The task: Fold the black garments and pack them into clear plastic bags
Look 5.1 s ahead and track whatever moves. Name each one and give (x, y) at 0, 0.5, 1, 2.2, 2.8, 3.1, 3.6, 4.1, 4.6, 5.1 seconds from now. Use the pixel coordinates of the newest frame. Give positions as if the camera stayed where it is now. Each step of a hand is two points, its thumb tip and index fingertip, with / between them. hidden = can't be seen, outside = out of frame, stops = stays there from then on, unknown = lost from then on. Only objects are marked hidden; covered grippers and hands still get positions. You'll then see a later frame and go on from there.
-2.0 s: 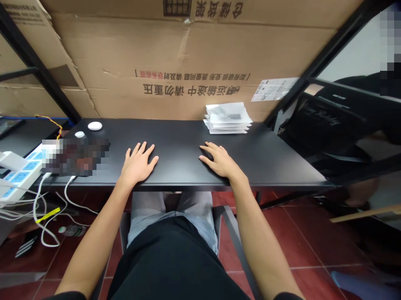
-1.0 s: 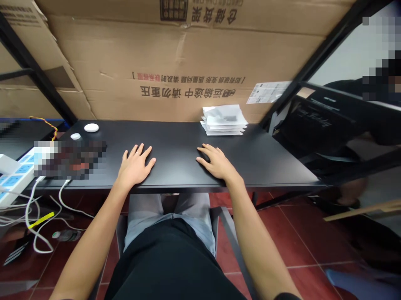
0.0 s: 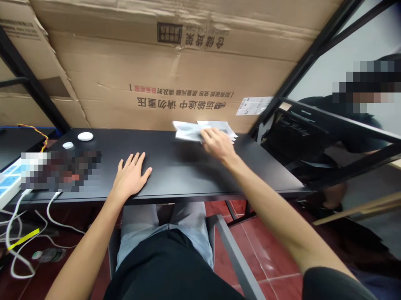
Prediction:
frosted plastic bag: (194, 132) (159, 158) (156, 159) (171, 159) (173, 157) (172, 157) (159, 157) (140, 146) (141, 138) (140, 139)
black garment: hidden hidden hidden hidden (168, 167) (172, 168) (171, 179) (186, 170) (188, 168) (190, 168)
left hand: (150, 167)/(144, 152) (151, 169)/(157, 157) (175, 174)/(178, 167) (156, 170)/(157, 169) (161, 159)/(158, 160) (155, 160)/(150, 159) (138, 160)/(141, 155) (159, 150)/(151, 145) (162, 137)/(154, 132) (184, 166)/(183, 165)
right hand: (204, 140)/(199, 133) (180, 166)/(170, 164) (181, 170)/(179, 173) (196, 165)/(193, 166) (176, 171)/(164, 168) (178, 168)/(168, 159) (184, 179)/(175, 180) (201, 168)/(190, 167) (204, 166)/(193, 161) (198, 165)/(198, 166)

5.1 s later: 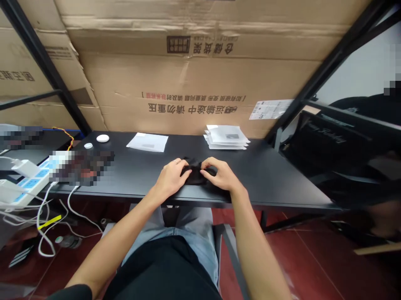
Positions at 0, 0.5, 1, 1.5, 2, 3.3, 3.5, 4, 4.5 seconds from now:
frosted plastic bag: (226, 134) (226, 134) (226, 134) (226, 134) (226, 134) (226, 134) (226, 134) (222, 129) (175, 163)
black garment: (195, 172) (174, 170) (173, 169) (173, 167) (173, 176) (176, 172) (175, 172) (174, 171) (172, 183)
left hand: (189, 169)/(188, 169) (153, 166)/(152, 153) (146, 161)/(146, 157) (143, 161)/(145, 157) (138, 165)/(132, 176) (162, 178)/(162, 163) (163, 176)/(162, 162) (165, 176)/(163, 161) (163, 173)/(166, 172)
right hand: (202, 170)/(203, 170) (198, 172)/(194, 168) (196, 170)/(201, 174) (204, 164)/(201, 163) (209, 184)/(213, 182) (190, 178)/(192, 163) (215, 150)/(215, 142) (234, 134)/(233, 130) (183, 174)/(176, 170)

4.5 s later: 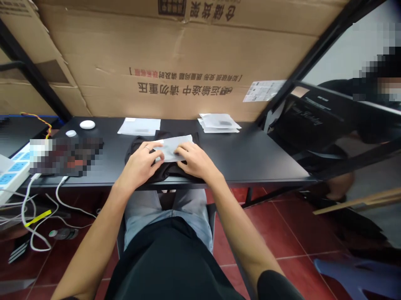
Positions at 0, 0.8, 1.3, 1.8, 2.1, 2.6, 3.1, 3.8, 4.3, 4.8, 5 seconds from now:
frosted plastic bag: (172, 148) (161, 147) (173, 146) (173, 148) (172, 149) (173, 149) (175, 150) (175, 154) (149, 125) (143, 124) (141, 124)
left hand: (161, 159)/(164, 158) (174, 163)/(176, 160) (148, 150)/(152, 151) (166, 157)/(170, 157) (165, 156)/(169, 157) (152, 156)/(151, 153) (161, 150)/(160, 153) (163, 156)/(158, 162) (134, 126)/(132, 126) unknown
right hand: (181, 159)/(174, 155) (180, 160)/(179, 164) (195, 152)/(196, 158) (190, 157)/(191, 163) (190, 157)/(189, 164) (198, 153)/(200, 156) (188, 159)/(179, 157) (179, 162)/(174, 157) (191, 155)/(177, 148) (179, 166)/(176, 157) (180, 167)/(176, 158)

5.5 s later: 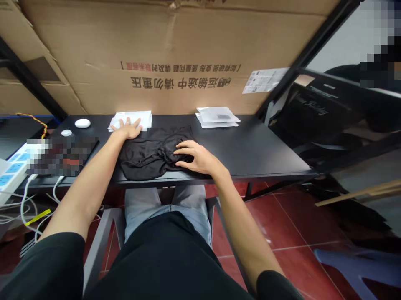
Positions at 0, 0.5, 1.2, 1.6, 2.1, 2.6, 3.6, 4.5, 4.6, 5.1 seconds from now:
frosted plastic bag: (132, 120) (125, 120) stops
black garment: (178, 151) (177, 151) (177, 150) (185, 152) (169, 142) (168, 143) (164, 152) (170, 144) (170, 146) (169, 148)
left hand: (143, 125)/(139, 120) (149, 123)/(148, 117) (168, 157)/(169, 137) (179, 147)/(180, 143) (145, 140)/(142, 133) (145, 139)/(143, 130) (125, 168)/(124, 165) (152, 116)/(153, 108) (155, 128)/(154, 118) (152, 158)/(152, 141)
right hand: (177, 162)/(172, 155) (178, 162)/(172, 155) (195, 149)/(187, 142) (186, 161)/(185, 145) (196, 141)/(188, 142) (190, 145)/(189, 149) (206, 162)/(206, 158) (189, 117)/(192, 109) (187, 126)/(187, 116) (197, 160)/(196, 148)

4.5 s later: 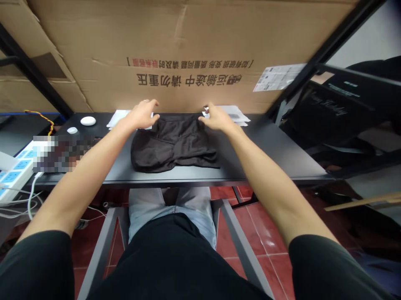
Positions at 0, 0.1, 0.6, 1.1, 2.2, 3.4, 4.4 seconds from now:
black garment: (176, 143) (175, 146) (175, 148) (173, 148) (173, 151) stops
left hand: (158, 115)/(159, 106) (161, 127)/(160, 116) (157, 159)/(157, 141) (159, 165)/(159, 146) (150, 160)/(150, 145) (141, 135)/(140, 134) (133, 161)/(134, 160)
right hand: (196, 116)/(200, 108) (194, 125)/(195, 115) (204, 162)/(203, 149) (202, 160)/(203, 151) (204, 179)/(207, 175) (203, 143)/(205, 141) (210, 154)/(209, 145)

